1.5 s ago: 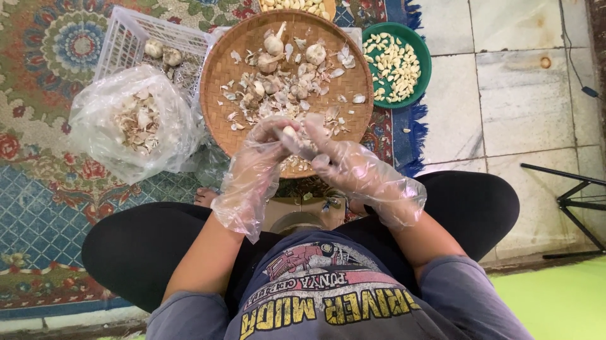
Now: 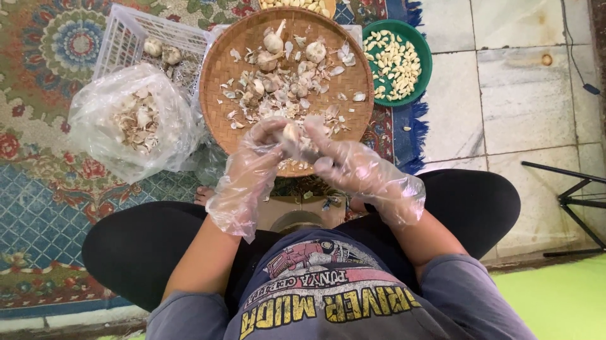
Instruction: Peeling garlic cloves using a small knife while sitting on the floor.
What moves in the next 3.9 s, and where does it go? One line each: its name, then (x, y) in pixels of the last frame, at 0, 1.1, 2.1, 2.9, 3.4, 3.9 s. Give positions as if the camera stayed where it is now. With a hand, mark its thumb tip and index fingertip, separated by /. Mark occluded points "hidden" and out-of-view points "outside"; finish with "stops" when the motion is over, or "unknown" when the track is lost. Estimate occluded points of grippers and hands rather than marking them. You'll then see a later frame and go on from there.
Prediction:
small paring knife: (303, 149) (317, 116) (298, 134) (292, 146) (295, 134) (298, 148)
garlic clove: (291, 133) (297, 152) (296, 145) (294, 138) (294, 144) (296, 139)
left hand: (291, 144)/(287, 125) (303, 162)/(298, 138) (295, 151)/(297, 132) (292, 146)/(294, 129) (291, 147)/(293, 132) (290, 146)/(291, 134)
right hand: (315, 167)/(296, 129) (334, 137)/(322, 118) (315, 151)/(305, 124) (314, 163)/(298, 136) (314, 153)/(329, 168) (322, 162)/(306, 129)

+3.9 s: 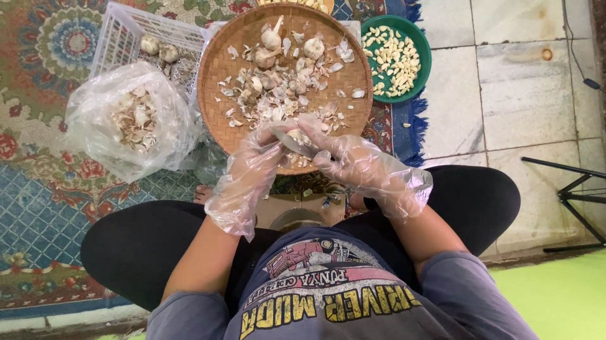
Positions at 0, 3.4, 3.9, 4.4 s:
small paring knife: (296, 145) (293, 137) stops
right hand: (320, 160)/(304, 126) (312, 152)/(285, 124) (307, 157)/(293, 128) (308, 157)/(294, 123)

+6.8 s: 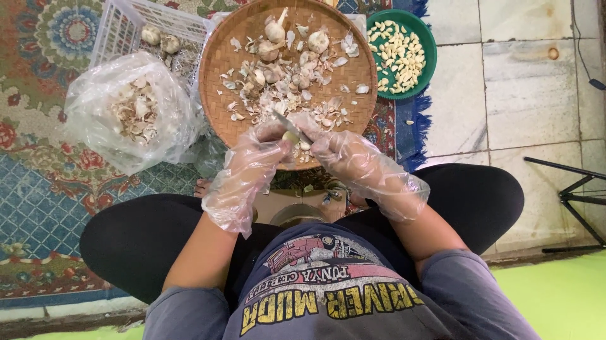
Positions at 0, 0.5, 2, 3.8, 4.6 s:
small paring knife: (294, 128) (294, 130) (292, 142) (304, 138) (294, 141)
right hand: (314, 146)/(314, 158) (309, 153)/(295, 121) (309, 156)/(297, 121) (327, 149)/(301, 127) (312, 158)/(297, 130)

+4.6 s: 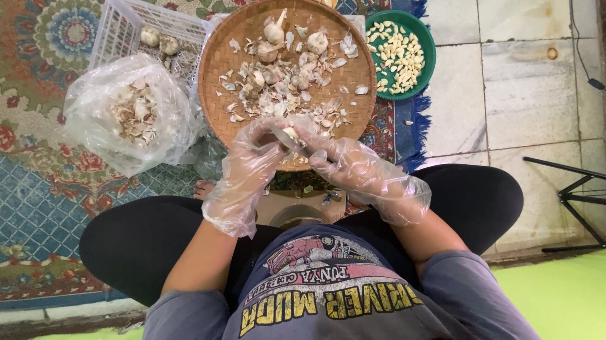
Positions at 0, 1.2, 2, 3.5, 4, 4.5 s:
small paring knife: (294, 144) (303, 113) (303, 123) (292, 137) (292, 148) (293, 147)
right hand: (311, 161)/(296, 133) (323, 145)/(311, 119) (319, 149)/(304, 122) (311, 161)/(295, 132) stops

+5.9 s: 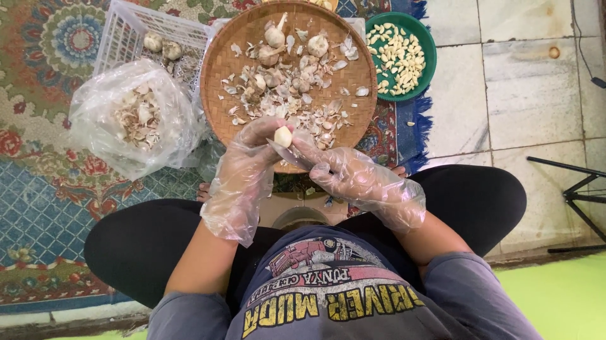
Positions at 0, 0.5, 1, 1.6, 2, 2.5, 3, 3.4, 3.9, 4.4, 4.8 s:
small paring knife: (291, 157) (291, 157) (292, 157) (304, 130) (291, 157) (300, 139) (293, 146) (298, 139) (292, 147) (293, 152) (300, 134)
left hand: (280, 146)/(279, 129) (281, 161)/(273, 129) (295, 165)/(288, 136) (292, 155)/(285, 130) (291, 163)/(288, 139) (295, 160)/(288, 143) (300, 155)/(288, 147) (295, 152)/(286, 130) (281, 149)/(283, 127) (289, 148)/(286, 122) (289, 151)/(289, 129)
right hand: (312, 175)/(292, 145) (314, 174)/(295, 144) (312, 176)/(293, 144) (318, 158)/(307, 133) (312, 173)/(296, 139) (314, 164)/(297, 135) (309, 169)/(291, 140) (319, 161)/(297, 130) (313, 167)/(295, 144) (315, 169)/(296, 137) (319, 157)/(302, 132)

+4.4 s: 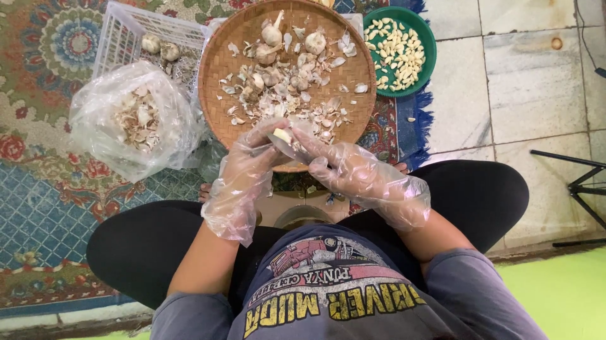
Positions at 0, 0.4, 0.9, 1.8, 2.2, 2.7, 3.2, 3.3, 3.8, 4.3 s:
small paring knife: (291, 151) (297, 132) (289, 152) (282, 158) (284, 149) (286, 158) (295, 137) (296, 144) (284, 155) (300, 127)
left hand: (287, 147)/(283, 121) (287, 150)/(286, 128) (290, 160)/(287, 126) (300, 160)/(282, 130) (293, 158)/(286, 144) (288, 162)/(284, 135) (286, 154)/(286, 138) (287, 152)/(286, 128) (293, 157)/(290, 135) (286, 155)/(285, 129)
right hand: (313, 167)/(293, 135) (316, 156)/(299, 131) (312, 171)/(294, 138) (309, 169)/(290, 142) (305, 161)/(292, 151) (309, 172)/(288, 141) (314, 161)/(301, 151) (314, 163)/(295, 131) (308, 174)/(290, 144) (319, 156)/(300, 132)

